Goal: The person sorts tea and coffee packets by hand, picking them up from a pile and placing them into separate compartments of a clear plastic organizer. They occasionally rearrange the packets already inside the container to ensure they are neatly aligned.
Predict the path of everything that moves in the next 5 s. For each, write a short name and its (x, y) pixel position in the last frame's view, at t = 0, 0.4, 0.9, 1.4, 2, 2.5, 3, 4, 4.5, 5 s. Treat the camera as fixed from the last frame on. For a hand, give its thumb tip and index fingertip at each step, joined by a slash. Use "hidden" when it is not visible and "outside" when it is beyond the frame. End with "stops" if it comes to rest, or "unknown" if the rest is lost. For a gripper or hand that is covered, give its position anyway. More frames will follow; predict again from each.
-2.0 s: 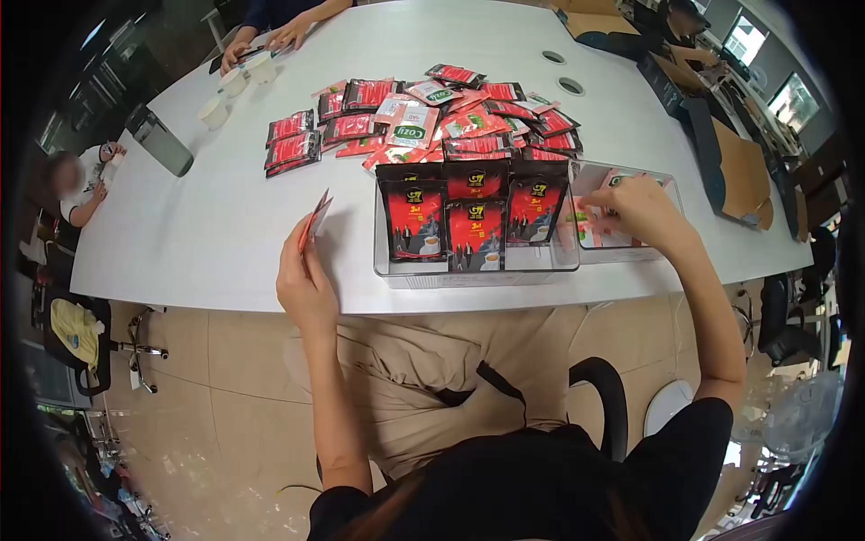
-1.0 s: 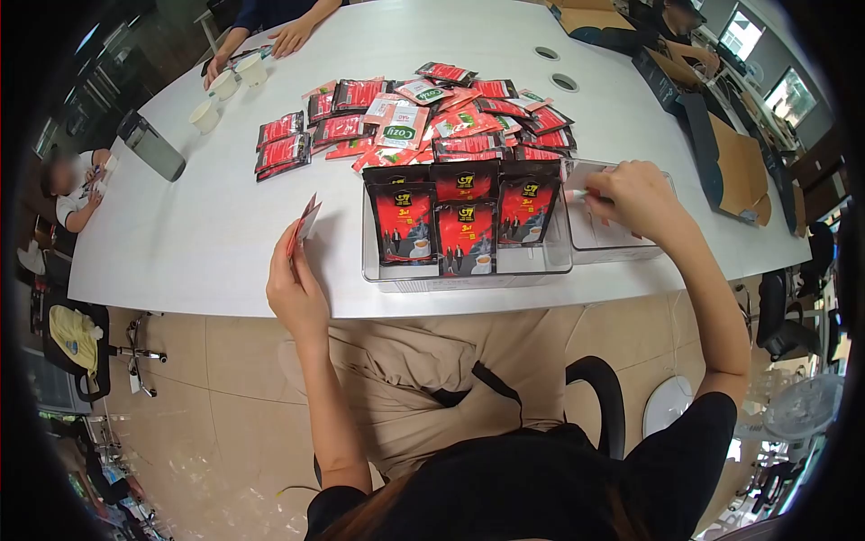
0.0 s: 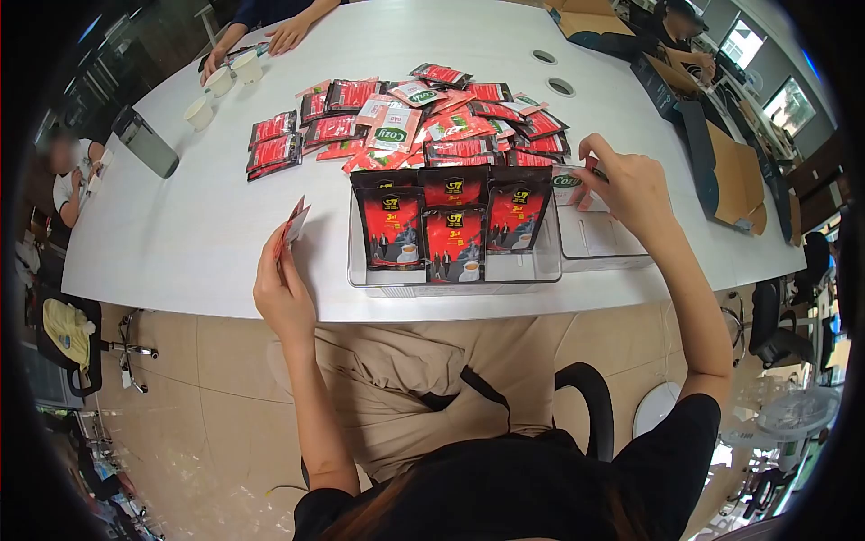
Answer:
red Cozy tea packet: hidden hidden (295, 224) (295, 224) (296, 224) (284, 250) (463, 360) (647, 200) (606, 196) (609, 196)
red Cozy tea packet: hidden hidden (286, 231) (287, 231) (286, 232) (254, 262) (401, 369) (298, 214) stops
red Cozy tea packet: (591, 180) (591, 176) (587, 209) (581, 198) (575, 193) (568, 192) stops
right hand: (575, 172)/(589, 158) (574, 168)/(589, 150) (574, 194)/(577, 168) (583, 211)/(564, 161) (582, 189)/(573, 143) (584, 202)/(589, 166) (454, 379)/(463, 352) (658, 205)/(662, 181) (617, 212)/(615, 196) (624, 203)/(623, 173)

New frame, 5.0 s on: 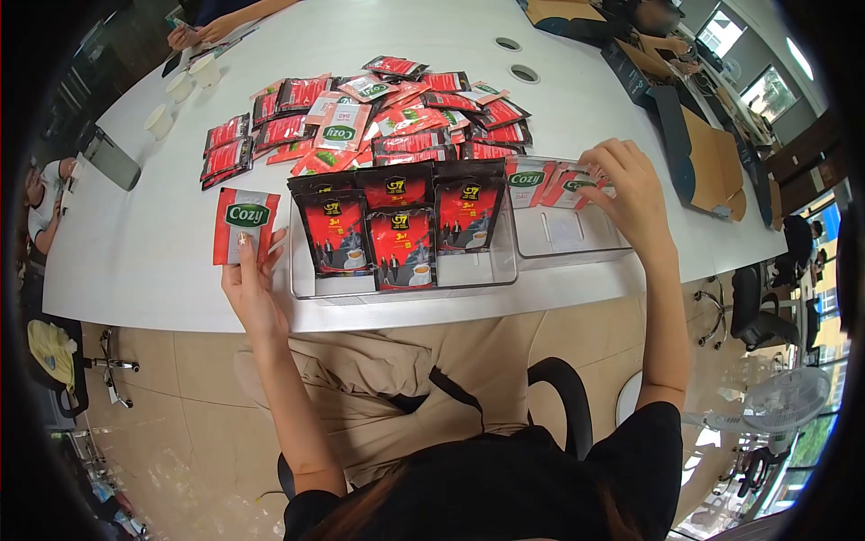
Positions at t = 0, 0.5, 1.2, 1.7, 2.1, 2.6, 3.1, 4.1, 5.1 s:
clear plastic coffee bin: (403, 256) (403, 256) (403, 256) (403, 256) (403, 256) (403, 256) (403, 256) (403, 256) (322, 272)
clear plastic tea bin: (569, 216) (569, 216) (569, 216) (569, 216) (569, 216) (569, 216) (569, 216) (569, 216) (515, 221)
red Cozy tea packet: (245, 226) (246, 226) (234, 234) (349, 433) (511, 303) (577, 276) (574, 261) (600, 226) (575, 234)
left hand: (242, 237)/(250, 220) (241, 237)/(249, 219) (216, 259)/(239, 235) (395, 401)/(381, 378) unknown
right hand: (589, 194)/(588, 162) (581, 197)/(576, 141) (587, 194)/(590, 142) (411, 386)/(412, 327) (549, 269)/(557, 247) (608, 253)/(620, 239) (600, 251)/(609, 240) (633, 209)/(629, 201) (608, 219)/(603, 208)

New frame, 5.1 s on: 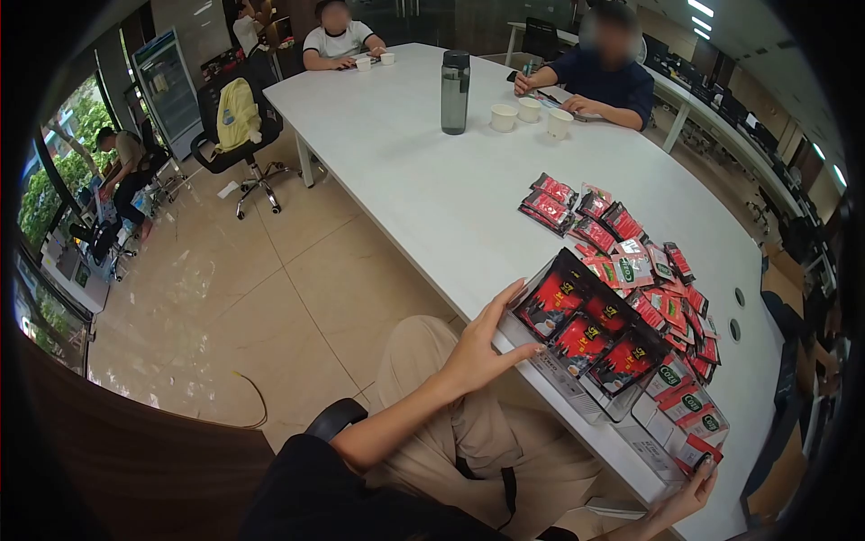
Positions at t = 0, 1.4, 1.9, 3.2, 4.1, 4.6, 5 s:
clear plastic coffee bin: (574, 354) (536, 313) (533, 313) (533, 296) stops
clear plastic tea bin: (672, 423) (651, 393) (647, 397) (647, 397) (647, 395) (641, 396) (633, 388)
red Cozy tea packet: (699, 453) (682, 412) (683, 397) (677, 392) stops
left hand: (538, 346)/(520, 282) (574, 392)/(579, 370) (577, 390)/(572, 373) (421, 493)/(479, 425) (585, 382)/(596, 361) (591, 373)/(595, 359) (583, 365)/(575, 365)
right hand: (710, 463)/(711, 455) (686, 430)/(693, 419) (677, 411)/(706, 373) unknown

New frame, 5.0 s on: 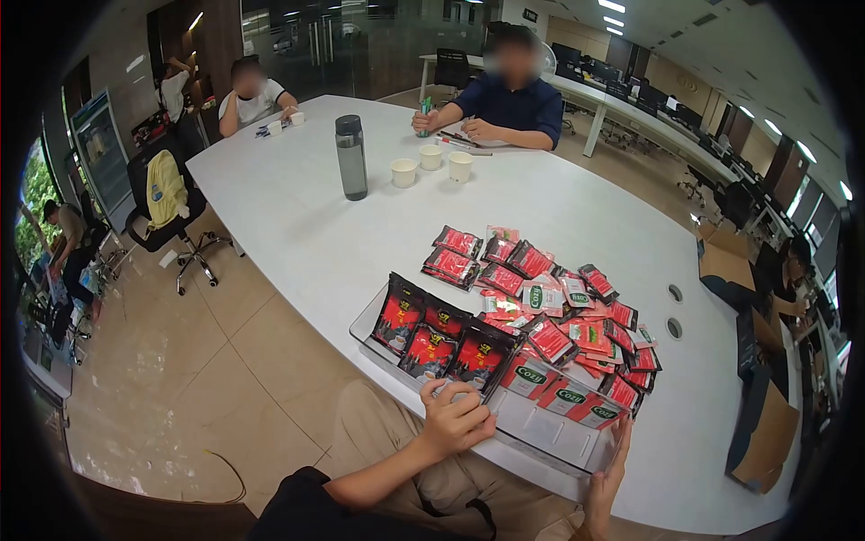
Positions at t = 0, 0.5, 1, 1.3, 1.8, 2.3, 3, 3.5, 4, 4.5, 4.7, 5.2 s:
red and black G7 coffee packet: hidden hidden hidden (650, 331) (643, 358) (666, 336) (447, 363) (459, 314) (424, 346) (422, 348) (418, 346) (431, 338)
red and black G7 coffee packet: hidden hidden hidden hidden hidden hidden (425, 370) (337, 348) (331, 336) (338, 328) (339, 313) (383, 314)
left hand: (492, 414)/(482, 417) (488, 417)/(478, 419) (485, 419)/(477, 418) (484, 419)/(477, 418) (489, 415)/(479, 418) (488, 413)/(489, 405) (429, 389)/(434, 359) (333, 359)/(326, 347) (320, 345)/(319, 339) (327, 333)/(325, 324) (335, 313)/(328, 300) (376, 311)/(382, 287)
right hand: (601, 467)/(634, 418) (621, 353)/(629, 319) (626, 349)/(617, 323) (665, 327)/(658, 314) (641, 372)/(641, 344) (670, 340)/(668, 320) (432, 366)/(432, 340) (456, 333)/(466, 304) (420, 343)/(426, 314) (423, 373)/(412, 316) (425, 375)/(410, 315) (445, 356)/(426, 300)

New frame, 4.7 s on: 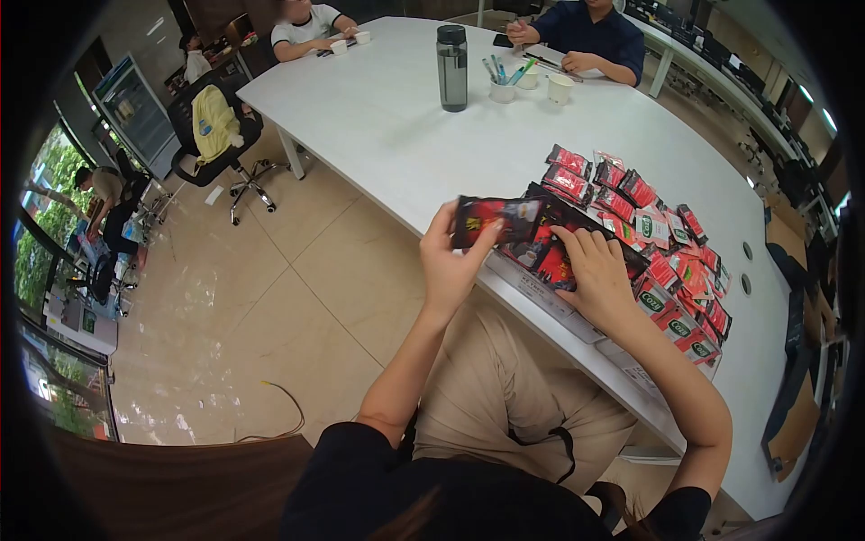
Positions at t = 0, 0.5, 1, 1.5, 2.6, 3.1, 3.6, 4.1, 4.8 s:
red and black G7 coffee packet: (557, 262) (572, 255) (571, 259) (570, 245) (574, 251) stops
red and black G7 coffee packet: (496, 222) (533, 226) (539, 245) (543, 230) (534, 226) stops
left hand: (495, 221)/(484, 206) (528, 222)/(534, 197) (524, 246)/(577, 189) (537, 247)/(568, 198) outside (695, 508)/(746, 468) (670, 393)/(682, 381) stops
right hand: (562, 294)/(560, 229) (583, 275)/(581, 214) (579, 278)/(592, 199) (578, 271)/(587, 200) unknown

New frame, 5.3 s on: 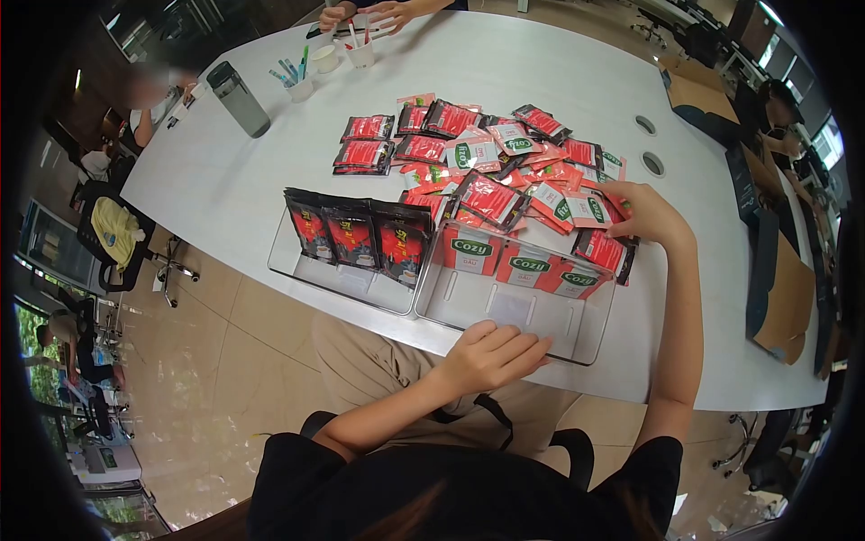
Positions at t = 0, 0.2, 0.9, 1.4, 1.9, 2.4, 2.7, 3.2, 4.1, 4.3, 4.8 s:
pink Cozy tea packet: (592, 210) (588, 206) hidden hidden (468, 154) (449, 323) (411, 345) (442, 337) (459, 257) stops
bunch of pink Cozy tea packets: (472, 153) (472, 153) (472, 153) (462, 150) (465, 152) (448, 315) (390, 313) (385, 330) (367, 338) (370, 335) (387, 329)
left hand: (539, 352)/(547, 338) (537, 352)/(546, 337) (539, 353)/(543, 338) (539, 355)/(544, 339) (536, 356)/(544, 338) (502, 393)/(425, 269) (361, 331)/(393, 266) (397, 332)/(369, 288) (362, 337)/(363, 296) (364, 335)/(370, 295) (387, 332)/(393, 304)
right hand: (615, 231)/(601, 188) (599, 226)/(582, 194) (507, 154)/(505, 127) (476, 166)/(456, 136) (486, 136)/(463, 117) (480, 336)/(440, 298) (448, 367)/(416, 338) (483, 347)/(457, 329) (471, 260)/(447, 221) (473, 261)/(450, 210) (472, 257)/(451, 205)

